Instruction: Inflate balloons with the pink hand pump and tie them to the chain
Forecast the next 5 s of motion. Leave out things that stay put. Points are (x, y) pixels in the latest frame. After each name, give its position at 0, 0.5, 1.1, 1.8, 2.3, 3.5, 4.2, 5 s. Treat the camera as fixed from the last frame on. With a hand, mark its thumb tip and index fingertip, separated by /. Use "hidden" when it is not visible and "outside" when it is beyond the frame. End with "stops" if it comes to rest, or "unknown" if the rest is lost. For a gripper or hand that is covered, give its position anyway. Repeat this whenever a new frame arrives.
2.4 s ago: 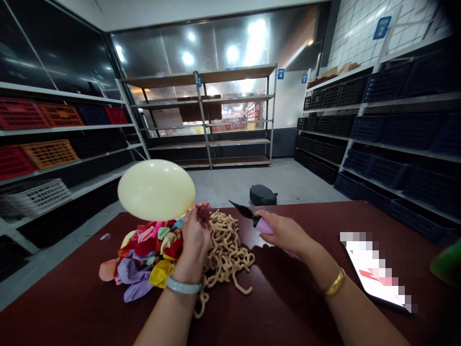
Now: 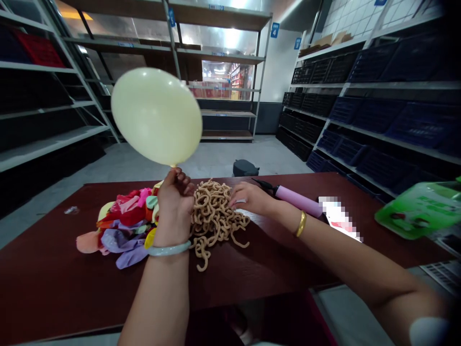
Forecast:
pale yellow balloon: (156, 116) (190, 137) (186, 137) (239, 139) (227, 145) (241, 149) (230, 159) (230, 155)
beige plastic chain hook: hidden hidden (213, 173) (211, 169) (219, 175) (233, 191) (243, 194) (245, 194)
left hand: (179, 169)/(176, 175) (189, 167)/(188, 174) (204, 168)/(203, 172) (222, 175)/(215, 182) (225, 173)/(219, 181) (234, 182)/(237, 189) (241, 189)/(244, 192) (243, 193)/(248, 188)
right hand: (231, 207)/(229, 208) (228, 209)/(230, 208) (217, 160)/(221, 161) (191, 154)/(188, 153) unknown

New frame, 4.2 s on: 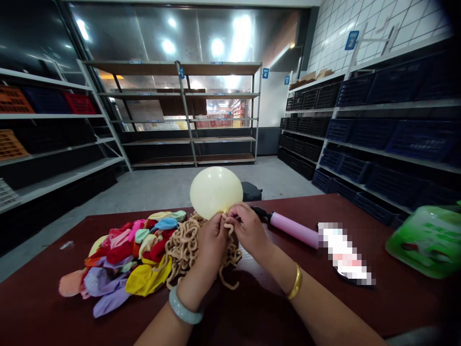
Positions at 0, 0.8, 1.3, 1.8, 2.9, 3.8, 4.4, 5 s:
pale yellow balloon: (216, 191) (217, 187) (224, 182) (220, 180) (224, 183) (216, 181) (219, 185) (212, 180)
beige plastic chain hook: (229, 227) (232, 226) (228, 222) (225, 225) (229, 229) (243, 227) (235, 219) (227, 206)
left hand: (228, 220)/(231, 224) (231, 225)/(236, 220) (230, 220)/(233, 224) (228, 220)/(233, 218) (225, 228)/(233, 226) (238, 223)/(242, 228) (232, 218)/(236, 223) (224, 216)/(225, 218)
right hand: (228, 216)/(229, 220) (234, 212)/(234, 217) (232, 218)/(230, 220) (228, 219)/(230, 217) (232, 224)/(235, 221) (245, 205)/(246, 212) (237, 207)/(237, 214) (225, 198)/(228, 203)

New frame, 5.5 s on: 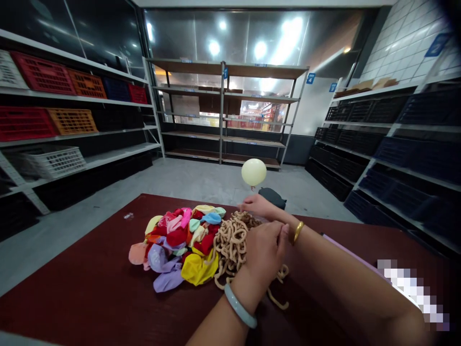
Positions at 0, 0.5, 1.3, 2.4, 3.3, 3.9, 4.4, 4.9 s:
pale yellow balloon: (205, 209) (203, 208) (283, 212) (232, 204) (257, 211) (261, 212) (251, 210) (261, 216)
pink hand pump: (346, 250) (346, 250) (346, 250) (292, 246) (301, 244) stops
left hand: (287, 229)/(287, 237) (273, 227)/(278, 236) (282, 217)/(276, 208) (232, 200)/(237, 198) (272, 211)/(267, 208) (277, 216)/(274, 211) (269, 210)/(261, 197) (280, 217)/(275, 211)
right hand: (240, 204)/(244, 209) (214, 212)/(209, 209) (281, 203)/(285, 208) (285, 250)/(283, 229) (293, 251)/(290, 229) stops

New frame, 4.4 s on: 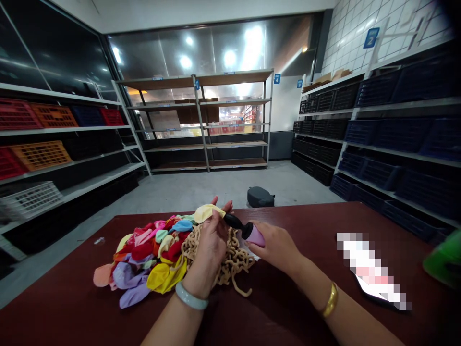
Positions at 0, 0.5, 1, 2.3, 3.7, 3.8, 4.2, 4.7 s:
pale yellow balloon: (205, 212) (213, 216) (186, 214) (147, 207) (147, 207) (155, 200) (188, 209) (135, 207)
pink hand pump: (253, 235) (254, 235) (242, 234) (241, 239) (247, 237) stops
left hand: (218, 209)/(217, 199) (230, 213)/(229, 209) (202, 207)/(202, 207) (178, 205)/(177, 212) (177, 203)/(180, 206) (184, 203)/(186, 207) (216, 212)/(219, 216) (171, 202)/(172, 207)
right hand: (250, 243)/(249, 223) (251, 243)/(250, 221) (247, 248)/(244, 222) (248, 251)/(241, 223) (251, 253)/(244, 225) (252, 251)/(246, 225) (248, 252)/(243, 224) (250, 254)/(244, 227)

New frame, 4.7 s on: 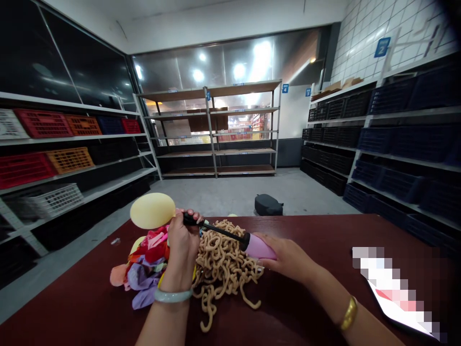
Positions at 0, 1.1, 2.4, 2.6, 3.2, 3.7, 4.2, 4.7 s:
pale yellow balloon: (153, 210) (148, 216) (148, 217) (178, 212) (155, 213) (179, 212) (165, 212) (164, 214)
left hand: (185, 207)/(186, 212) (182, 209)/(183, 214) (186, 210)/(188, 215) (211, 214)/(212, 219) (193, 210)/(194, 215) (214, 214)/(214, 219) (205, 212)/(205, 217) (204, 212)/(204, 217)

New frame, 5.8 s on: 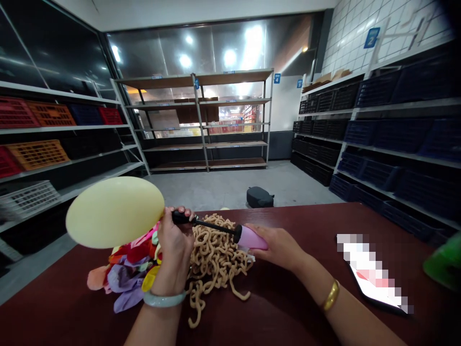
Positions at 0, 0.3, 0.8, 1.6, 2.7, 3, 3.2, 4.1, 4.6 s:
pale yellow balloon: (115, 211) (161, 200) (149, 202) (153, 207) (134, 211) (172, 206) (162, 210) (148, 205) (145, 203)
left hand: (173, 206)/(175, 210) (207, 209)/(209, 213) (199, 208)/(200, 213) (206, 210)/(206, 215) (188, 207)/(189, 212) (216, 214)/(219, 218) (214, 213)/(216, 219) (201, 210)/(202, 214) (196, 209)/(198, 215)
right hand: (250, 252)/(245, 225) (249, 251)/(245, 222) (244, 256)/(241, 225) (247, 254)/(243, 225) (252, 252)/(247, 225) (249, 252)/(244, 224) (246, 255)/(242, 225) (249, 253)/(244, 225) (243, 259)/(239, 227)

